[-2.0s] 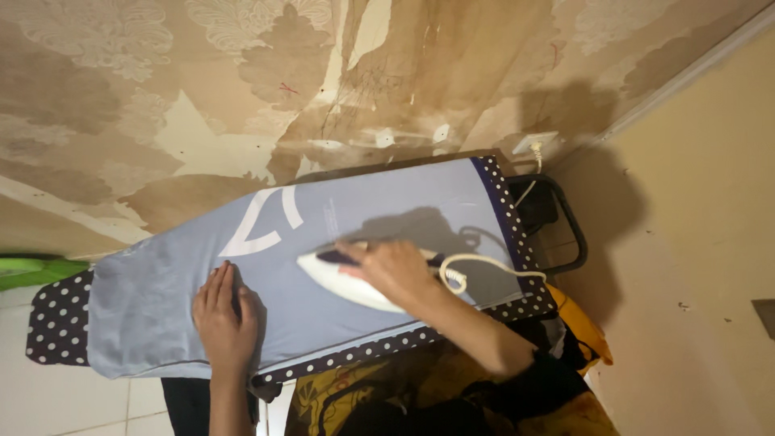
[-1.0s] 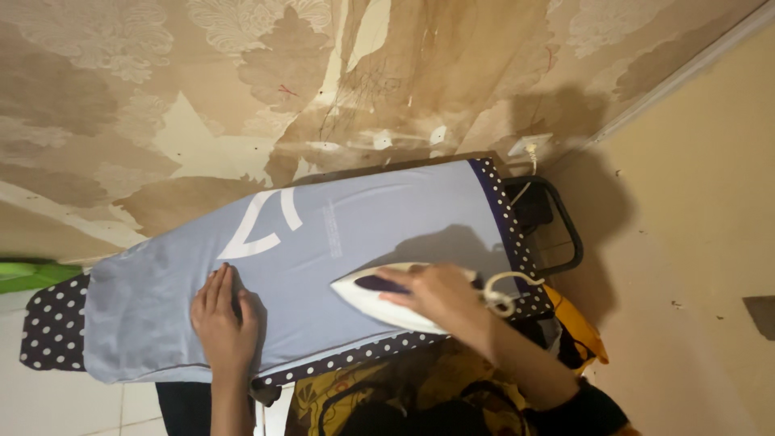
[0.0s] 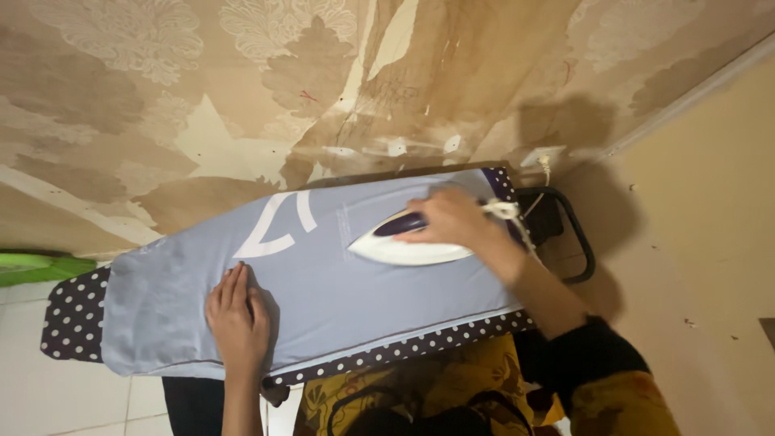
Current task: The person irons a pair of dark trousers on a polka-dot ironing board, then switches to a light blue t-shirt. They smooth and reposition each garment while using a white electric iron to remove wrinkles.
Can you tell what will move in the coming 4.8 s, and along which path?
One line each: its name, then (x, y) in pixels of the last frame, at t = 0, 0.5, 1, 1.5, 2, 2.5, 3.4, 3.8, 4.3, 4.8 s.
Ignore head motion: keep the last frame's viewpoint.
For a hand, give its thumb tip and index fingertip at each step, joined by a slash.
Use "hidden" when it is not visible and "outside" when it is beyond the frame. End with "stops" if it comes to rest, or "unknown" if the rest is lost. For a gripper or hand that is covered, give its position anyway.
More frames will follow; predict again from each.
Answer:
white electric iron: (415, 236) (388, 212) (491, 202) (434, 281) (543, 240) (480, 300) (607, 234) (597, 235) (589, 258) (589, 258)
left hand: (252, 291)/(243, 267) (247, 297)/(243, 268) (251, 298)/(244, 267) (251, 295)/(243, 264) (248, 293)/(242, 263) (249, 293)/(244, 264) (250, 292)/(245, 262) (249, 293)/(244, 264) (132, 307)/(103, 305) (142, 294)/(115, 310)
right hand: (400, 244)/(416, 214) (366, 217)/(384, 185) (472, 196)/(492, 174) (403, 302)/(417, 265) (509, 230)/(526, 210) (452, 331)/(466, 297) (568, 203)/(572, 198) (565, 208)/(569, 211) (499, 213)/(515, 207) (494, 199)/(501, 196)

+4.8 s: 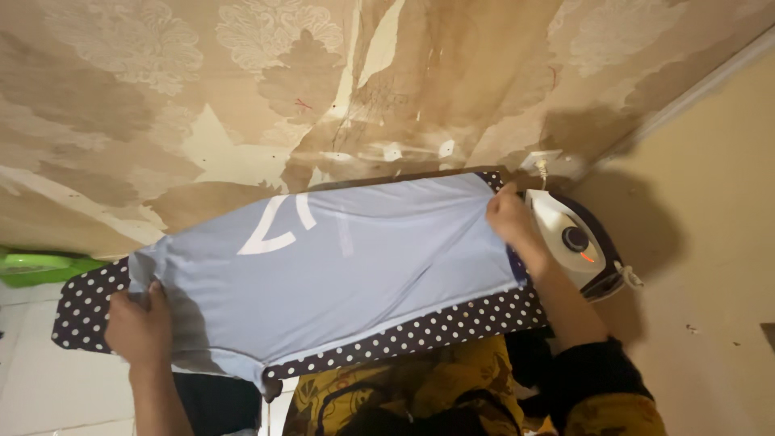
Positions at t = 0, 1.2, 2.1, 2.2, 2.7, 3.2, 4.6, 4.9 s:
light blue t-shirt: (325, 269) (384, 262) (355, 248) (355, 245) (339, 193) (311, 211) (313, 259) (310, 262)
left hand: (158, 286)/(133, 301) (250, 243)/(245, 248) (265, 242)/(273, 221) (269, 237)/(277, 214) (217, 190)/(198, 160) (251, 237)/(210, 192) (383, 244)/(387, 231) (379, 223)/(378, 214)
right hand: (492, 197)/(499, 194) (459, 264)/(463, 256) (350, 277)/(355, 265) (306, 328)/(325, 300) (392, 233)/(388, 220) (450, 205)/(426, 179) (428, 230)/(440, 224) (423, 224)/(435, 229)

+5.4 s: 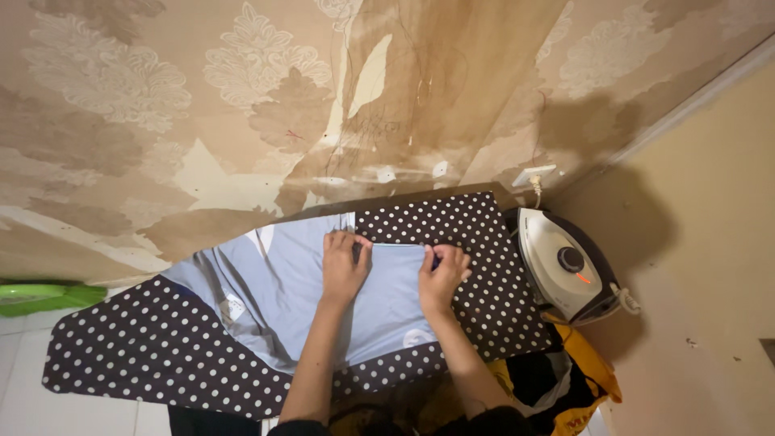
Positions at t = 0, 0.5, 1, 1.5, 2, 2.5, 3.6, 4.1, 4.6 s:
white electric iron: (567, 264) (567, 264) (567, 264) (567, 264) (567, 264) (567, 264) (439, 296) (443, 268) (442, 295)
left hand: (369, 247)/(366, 244) (383, 268)/(385, 255) (368, 270)/(367, 245) (352, 350)/(364, 333) (368, 333)/(353, 324) (379, 329)/(368, 287) stops
right hand: (425, 250)/(432, 252) (428, 242)/(433, 235) (392, 302)/(410, 257) (390, 303)/(409, 257) (388, 327)/(408, 258) (475, 253)/(497, 218) (437, 276)/(434, 254) (438, 248)/(436, 225) (443, 280)/(437, 257)

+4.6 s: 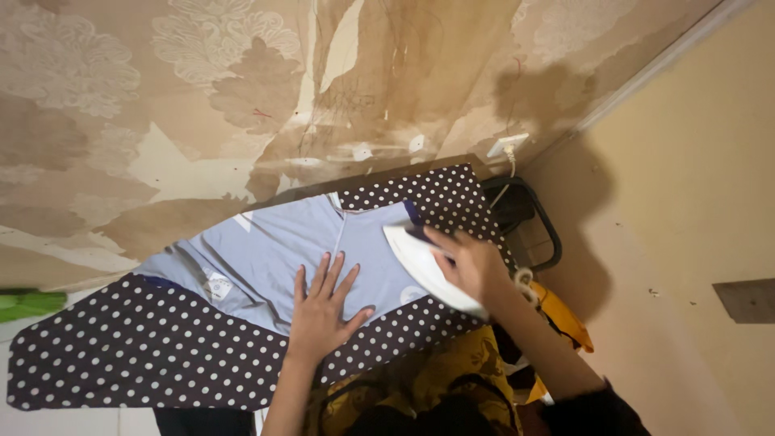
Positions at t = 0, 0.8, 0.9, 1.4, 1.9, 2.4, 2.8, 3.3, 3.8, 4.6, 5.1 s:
white electric iron: (437, 266) (415, 275) (398, 285) (413, 270) (380, 305) (413, 228) (387, 283) (355, 267) (363, 249) (371, 273) (416, 248)
left hand: (371, 308)/(355, 266) (294, 298)/(275, 266) stops
right hand: (435, 252)/(428, 230) (400, 302)/(415, 268) (383, 316)/(398, 280) (404, 298)/(422, 263) (370, 333)/(396, 297) (387, 214)/(415, 197) (368, 249)/(369, 229) (347, 223)/(358, 210) (363, 195)/(370, 188) (359, 234)/(363, 217) (405, 210)/(406, 196)

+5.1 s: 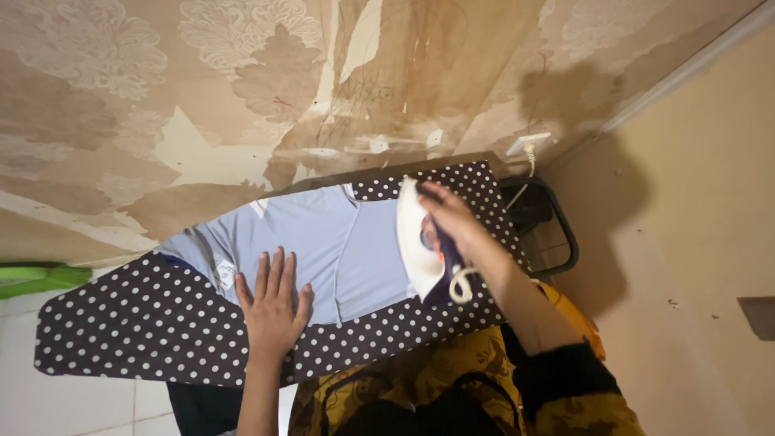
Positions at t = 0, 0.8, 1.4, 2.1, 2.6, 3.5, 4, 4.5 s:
white electric iron: (429, 241) (455, 233) (443, 232) (375, 265) (354, 282) (531, 245) (576, 233) (569, 234)
left hand: (304, 287)/(290, 257) (305, 288)/(289, 258) (306, 288)/(290, 257) (304, 289)/(289, 258) (304, 291)/(288, 259) (306, 289)/(291, 258) (323, 304)/(300, 269) (354, 323)/(345, 286)
right hand: (419, 202)/(420, 189) (439, 196)/(439, 182) (436, 195)/(437, 182) (376, 219)/(383, 205) (355, 236)/(360, 220) (520, 200)/(519, 202) (555, 187)/(549, 194) (549, 188)/(545, 192)

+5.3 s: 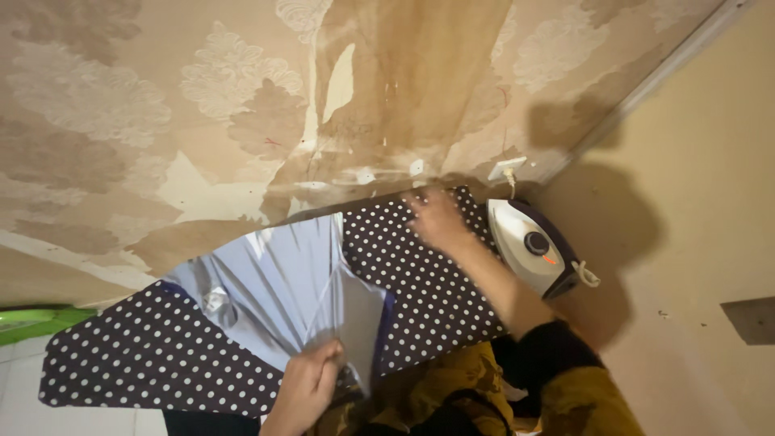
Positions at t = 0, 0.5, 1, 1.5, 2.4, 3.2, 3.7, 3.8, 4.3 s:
light blue t-shirt: (294, 294) (256, 304) (296, 300) (298, 297) (342, 189) (394, 286) (403, 290) (402, 289) (390, 285)
left hand: (328, 361)/(337, 355) (219, 417)/(222, 427) (224, 322)/(189, 336) (214, 334)/(192, 352) (164, 221)/(180, 217) (249, 378)/(240, 382) (260, 243)/(250, 258) (256, 238)/(242, 249) (221, 291)/(213, 298)
right hand: (412, 226)/(409, 199) (356, 249)/(346, 249) (375, 289)/(381, 291) (410, 207)/(410, 217) (554, 129)/(538, 116) (555, 331)/(570, 349) (551, 334)/(566, 353) (554, 329)/(563, 341) (539, 314)/(548, 330)

